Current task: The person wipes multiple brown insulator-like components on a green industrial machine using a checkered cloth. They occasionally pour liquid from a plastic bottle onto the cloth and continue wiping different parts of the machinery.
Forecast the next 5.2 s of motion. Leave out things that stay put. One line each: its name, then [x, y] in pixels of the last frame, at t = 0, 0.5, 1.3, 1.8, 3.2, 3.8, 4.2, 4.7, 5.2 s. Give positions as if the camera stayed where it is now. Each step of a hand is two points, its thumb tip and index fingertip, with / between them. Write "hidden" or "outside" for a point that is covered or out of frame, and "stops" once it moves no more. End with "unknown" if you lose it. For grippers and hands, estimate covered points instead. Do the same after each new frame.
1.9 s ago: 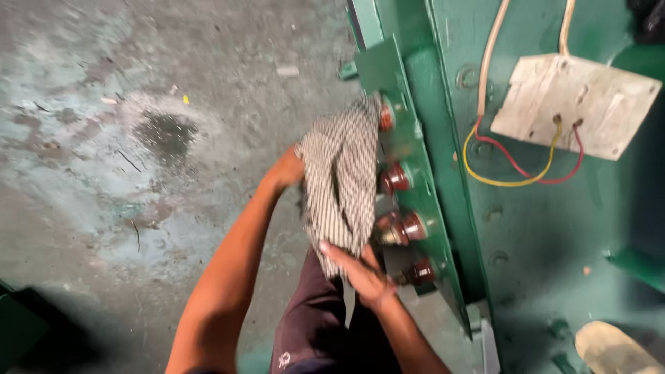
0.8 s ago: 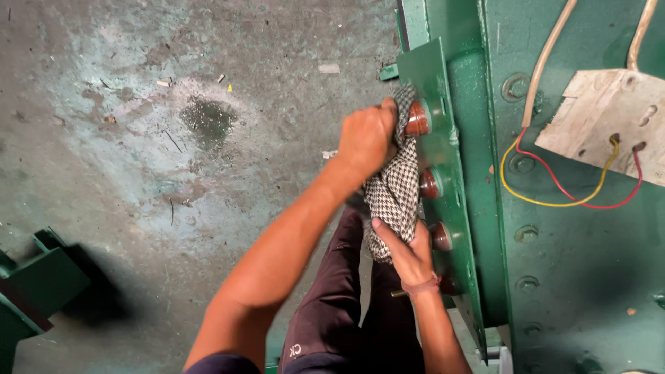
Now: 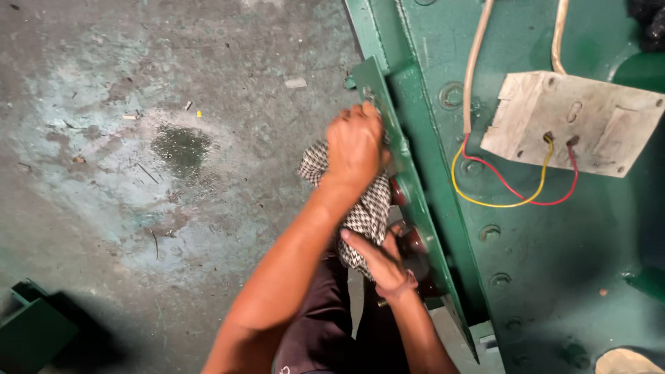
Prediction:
checkered cloth: [366, 206] [354, 200] [351, 215] [334, 198] [390, 236] [382, 228] [390, 231] [341, 263] [364, 227]
left hand: [374, 142]/[365, 118] [386, 161]/[378, 132] [379, 140]/[368, 118] [363, 158]/[365, 137] [366, 182]/[370, 163] [375, 217]/[390, 197] [384, 211]/[386, 181] [310, 248]/[305, 231] [373, 188]/[371, 169]
right hand: [347, 234]/[355, 216] [345, 238]/[337, 235] [337, 257]/[337, 237] [327, 241]/[338, 227] [385, 289]/[385, 271] [368, 284]/[370, 269] [382, 276]/[382, 259] [353, 327]/[350, 310] [355, 259]/[380, 236]

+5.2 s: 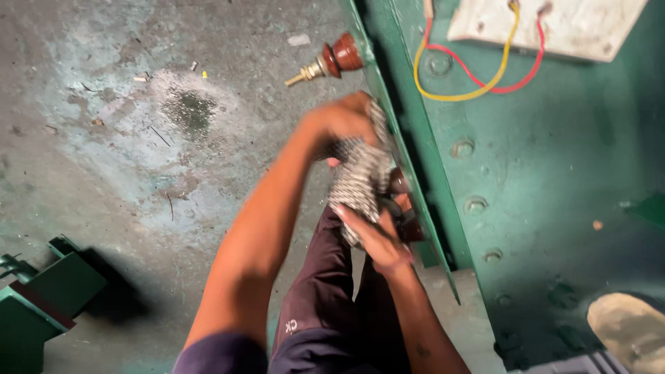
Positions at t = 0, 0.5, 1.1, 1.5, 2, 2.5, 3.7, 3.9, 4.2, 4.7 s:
checkered cloth: [359, 177] [368, 181] [356, 175] [393, 208] [400, 230] [388, 219] [415, 247] [404, 221] [409, 245] [383, 241]
left hand: [369, 136]/[367, 117] [373, 146]/[384, 134] [370, 142]/[389, 129] [375, 188]/[384, 138] [393, 177]/[392, 157] [392, 179]/[383, 158] [388, 191]/[392, 180] [365, 181]/[371, 147] [391, 171]/[388, 147] [388, 169]/[388, 155]
right hand: [347, 206]/[375, 186] [366, 216]/[362, 197] [344, 217]/[341, 202] [376, 263]/[379, 244] [382, 260]/[379, 246] [382, 271]/[373, 246] [410, 312]/[409, 294] [400, 288]/[406, 276] [390, 282]/[395, 269] [364, 263]/[362, 248]

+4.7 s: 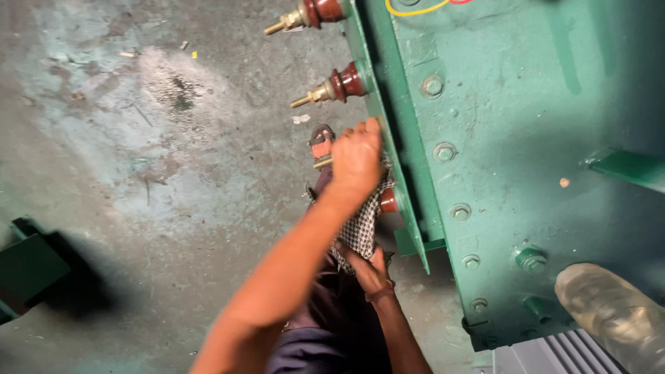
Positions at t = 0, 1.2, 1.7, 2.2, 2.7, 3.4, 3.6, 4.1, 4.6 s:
checkered cloth: [362, 223] [365, 195] [353, 238] [354, 205] [358, 204] [404, 250] [394, 248] [378, 247] [358, 274]
left hand: [370, 152]/[370, 136] [375, 154]/[380, 147] [316, 216]/[319, 166] [372, 170]/[384, 142] [369, 182]/[372, 173] [394, 226]/[389, 183] [390, 204]/[384, 174] [387, 199]/[382, 172] [331, 265]/[335, 221]
right hand: [341, 244]/[340, 231] [338, 252]/[343, 241] [353, 295]/[357, 288] [339, 250]/[350, 248] [343, 257]/[349, 249] [391, 295]/[395, 284] [382, 274]/[384, 265] [366, 269]/[370, 258] [359, 322]/[362, 308]

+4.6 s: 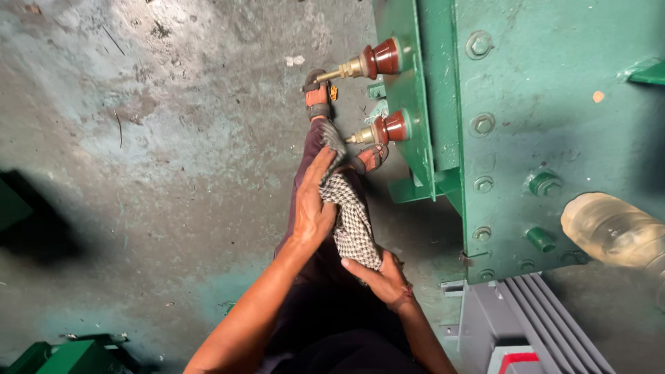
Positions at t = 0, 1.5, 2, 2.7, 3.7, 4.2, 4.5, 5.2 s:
checkered cloth: [350, 213] [380, 168] [379, 165] [372, 176] [334, 216] [416, 209] [400, 158] [381, 219]
left hand: [322, 202]/[332, 154] [399, 151]/[404, 137] [390, 139]/[395, 135] [391, 152]/[401, 131] [329, 146]/[353, 156] [367, 140]/[370, 125] [393, 109]/[385, 118] [326, 139]/[328, 140]
right hand: [347, 261]/[350, 250] [357, 216]/[362, 212] [355, 218]/[360, 205] [351, 230]/[354, 214] [320, 310]/[336, 288] [433, 263]/[432, 251] [410, 223]/[408, 219] [404, 276]/[403, 280]

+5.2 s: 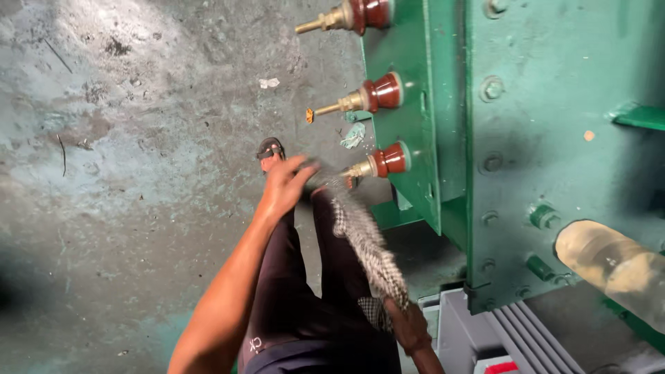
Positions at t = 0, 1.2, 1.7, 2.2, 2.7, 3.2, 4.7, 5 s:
checkered cloth: [366, 244] [377, 213] [336, 235] [396, 225] [407, 214] [419, 192] [286, 230] [382, 147]
left hand: [309, 165]/[311, 166] [426, 284]/[437, 274] [280, 139]/[276, 141] [364, 112]/[362, 109] [342, 165]/[346, 156] [410, 100]/[412, 88] [223, 108]/[225, 99] outside
right hand: [390, 300]/[387, 303] [408, 256]/[411, 260] [370, 293]/[355, 286] [422, 275]/[410, 263] [441, 248]/[420, 242] [439, 216]/[418, 207] [334, 295]/[329, 282] [423, 243]/[422, 270]

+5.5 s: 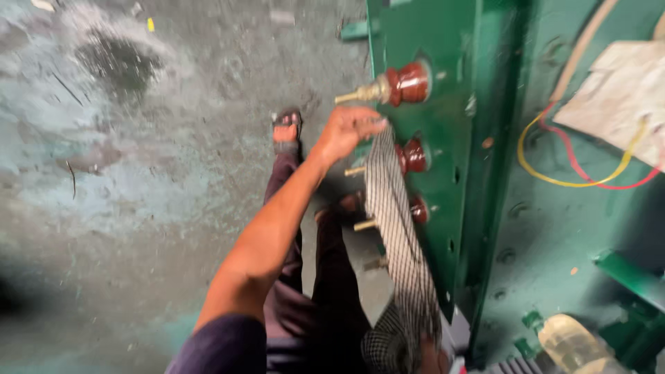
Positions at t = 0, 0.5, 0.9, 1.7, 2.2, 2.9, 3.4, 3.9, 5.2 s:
checkered cloth: [400, 239] [347, 264] [428, 288] [364, 251] [399, 183] [284, 223] [336, 235] [408, 235] [373, 178]
left hand: [383, 126]/[382, 123] [323, 146]/[316, 152] [373, 152]/[373, 151] [309, 125]/[296, 125] [362, 65]/[346, 73] [260, 120]/[248, 124] [316, 114]/[310, 105] [382, 42]/[377, 46] [361, 34]/[364, 29]
right hand: [427, 307]/[416, 309] [381, 328]/[382, 322] [463, 352]/[450, 351] [425, 307]/[429, 302] [435, 279]/[433, 262] [331, 287]/[329, 272] [362, 327]/[352, 304] [413, 291]/[397, 282] [386, 267]/[372, 274]

